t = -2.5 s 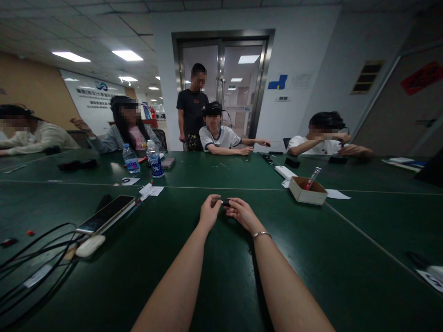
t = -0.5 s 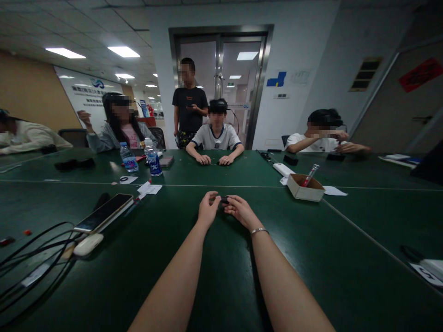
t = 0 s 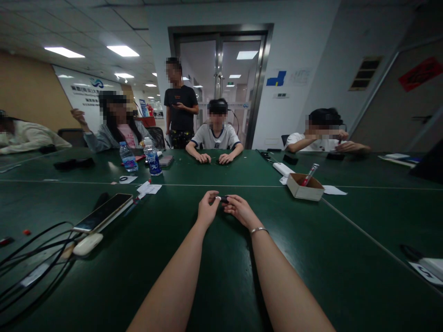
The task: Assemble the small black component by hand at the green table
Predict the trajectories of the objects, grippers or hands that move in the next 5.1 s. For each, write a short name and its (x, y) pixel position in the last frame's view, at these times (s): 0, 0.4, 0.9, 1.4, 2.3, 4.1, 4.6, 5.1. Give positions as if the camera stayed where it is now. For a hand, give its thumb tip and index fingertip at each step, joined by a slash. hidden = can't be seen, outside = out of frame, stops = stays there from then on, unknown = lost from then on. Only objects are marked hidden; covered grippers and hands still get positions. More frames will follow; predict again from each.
left hand: (219, 198)/(218, 193) (217, 196)/(219, 195) (219, 199)/(219, 193) (218, 197)/(217, 194) (132, 249)/(133, 239) unknown
right hand: (226, 198)/(227, 197) (226, 198)/(227, 197) (227, 198)/(227, 197) (220, 205)/(224, 200) unknown

